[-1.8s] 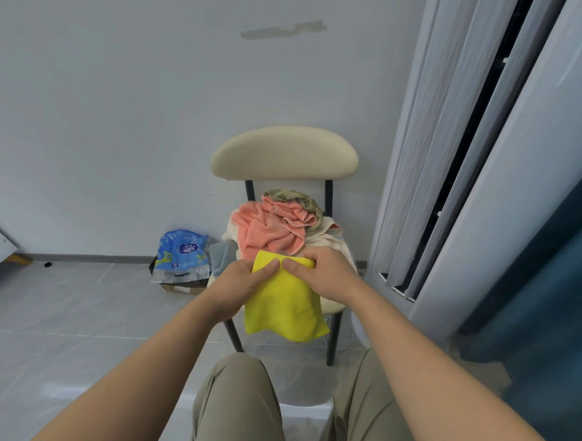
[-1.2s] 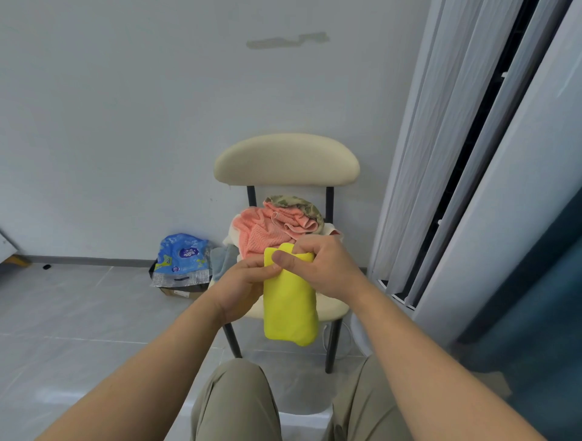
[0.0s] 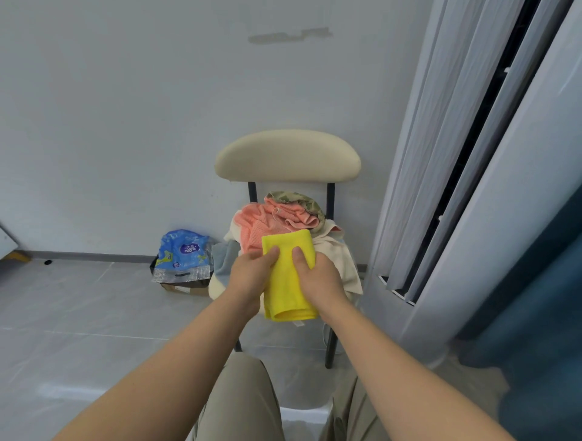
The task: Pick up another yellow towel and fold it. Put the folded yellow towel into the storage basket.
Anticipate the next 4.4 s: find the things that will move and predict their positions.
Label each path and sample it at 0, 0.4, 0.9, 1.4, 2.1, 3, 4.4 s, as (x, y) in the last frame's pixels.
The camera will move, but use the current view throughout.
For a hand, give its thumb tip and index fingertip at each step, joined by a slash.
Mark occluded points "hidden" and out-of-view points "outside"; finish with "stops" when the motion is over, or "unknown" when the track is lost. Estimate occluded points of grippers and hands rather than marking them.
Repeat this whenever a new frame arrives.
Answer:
yellow towel: (287, 275) (282, 280) (252, 244) (119, 134) outside outside outside
left hand: (278, 247)/(270, 252) (262, 250)/(264, 264) (239, 234)/(242, 247) (120, 158)/(122, 174) outside outside outside
right hand: (296, 244)/(298, 256) (299, 247)/(298, 255) (272, 234)/(273, 237) (163, 155)/(166, 179) outside outside outside

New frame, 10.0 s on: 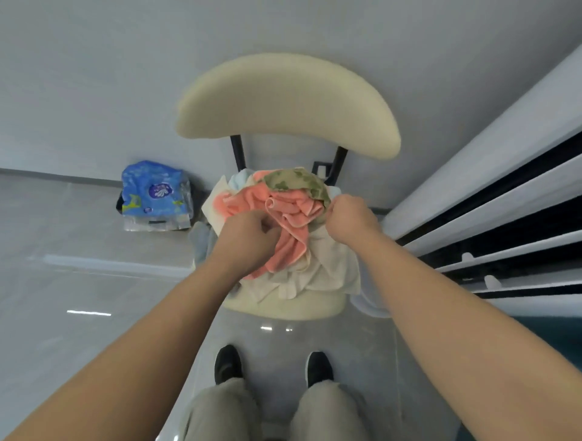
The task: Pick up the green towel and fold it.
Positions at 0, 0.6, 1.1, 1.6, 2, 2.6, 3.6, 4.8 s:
green floral towel: (298, 182) (296, 183) (316, 208) (326, 284) (289, 340) (265, 313) (276, 335) (279, 297)
left hand: (273, 230)/(277, 237) (278, 244)/(284, 243) (290, 255)/(283, 237) (270, 290)/(285, 296) (252, 310)/(244, 334) (182, 273)/(189, 302) (238, 330)/(256, 288) (179, 295)/(180, 302)
right hand: (335, 215)/(331, 214) (327, 195)/(330, 193) (336, 177)/(330, 175) (350, 222)/(349, 216) (301, 284)/(306, 278) (298, 288)/(309, 302) (256, 302)/(267, 291) (404, 239)/(388, 236)

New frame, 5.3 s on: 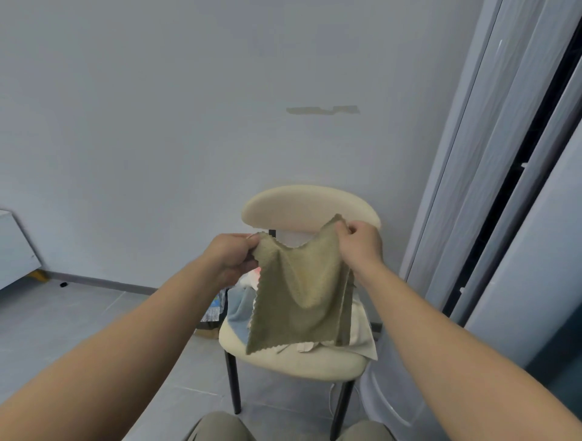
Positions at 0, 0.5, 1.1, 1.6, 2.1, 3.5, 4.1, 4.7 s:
green floral towel: (302, 289) (294, 306) (271, 297) (272, 286) (276, 275) (266, 289) (282, 289) (308, 276)
left hand: (259, 239)/(265, 241) (278, 239)/(285, 251) (280, 246)/(283, 245) (267, 234)/(271, 232) (241, 238)/(240, 240) (266, 245)/(264, 244) (271, 271)/(255, 258) (275, 305)/(273, 306)
right hand: (342, 222)/(347, 241) (288, 243)/(282, 245) (303, 258)/(293, 243) (291, 276)/(292, 276) (288, 246)/(308, 249) (299, 241)/(303, 229) (288, 222)/(295, 233) (326, 192)/(328, 199)

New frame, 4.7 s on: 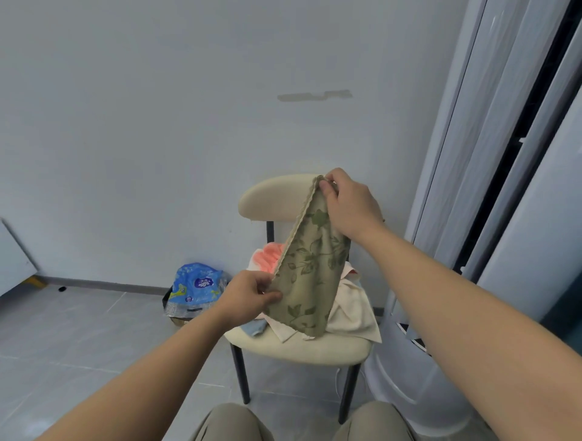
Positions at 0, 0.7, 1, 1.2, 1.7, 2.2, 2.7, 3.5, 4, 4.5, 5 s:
green floral towel: (311, 264) (294, 244) (285, 249) (287, 251) (294, 274) (285, 299) (284, 302) (277, 278) (277, 275) (276, 275) (265, 272)
left hand: (280, 295)/(277, 296) (229, 248)/(238, 251) (205, 233)/(210, 240) (207, 231)/(211, 237) (231, 245)/(233, 258) (275, 259)/(276, 270) (272, 256)/(274, 268) (268, 244)/(273, 244) (269, 241)/(276, 240) (266, 239)/(274, 236) (256, 233)/(264, 232)
right hand: (325, 178)/(327, 186) (350, 183)/(350, 191) (347, 186)/(346, 195) (351, 196)/(349, 204) (347, 224)/(347, 237) (295, 252)/(295, 263) (285, 263)/(283, 267) (300, 279)/(291, 258) (291, 274)/(302, 263) (290, 275)/(300, 264) (272, 297)/(283, 297)

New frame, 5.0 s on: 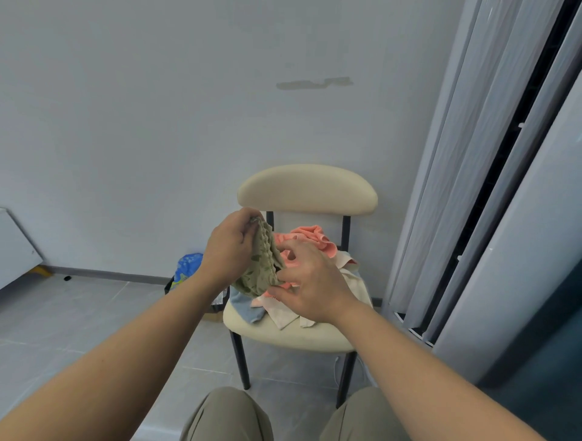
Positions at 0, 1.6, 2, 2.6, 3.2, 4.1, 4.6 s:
green floral towel: (260, 259) (264, 251) (277, 255) (281, 253) (285, 267) (291, 261) (298, 264)
left hand: (252, 221)/(260, 220) (238, 226)/(236, 227) unknown
right hand: (267, 283)/(278, 284) (281, 269)/(277, 262) (310, 264)/(299, 256) (324, 246)/(309, 242) (313, 243)/(304, 230) (319, 215)/(305, 233) (300, 228)/(300, 244)

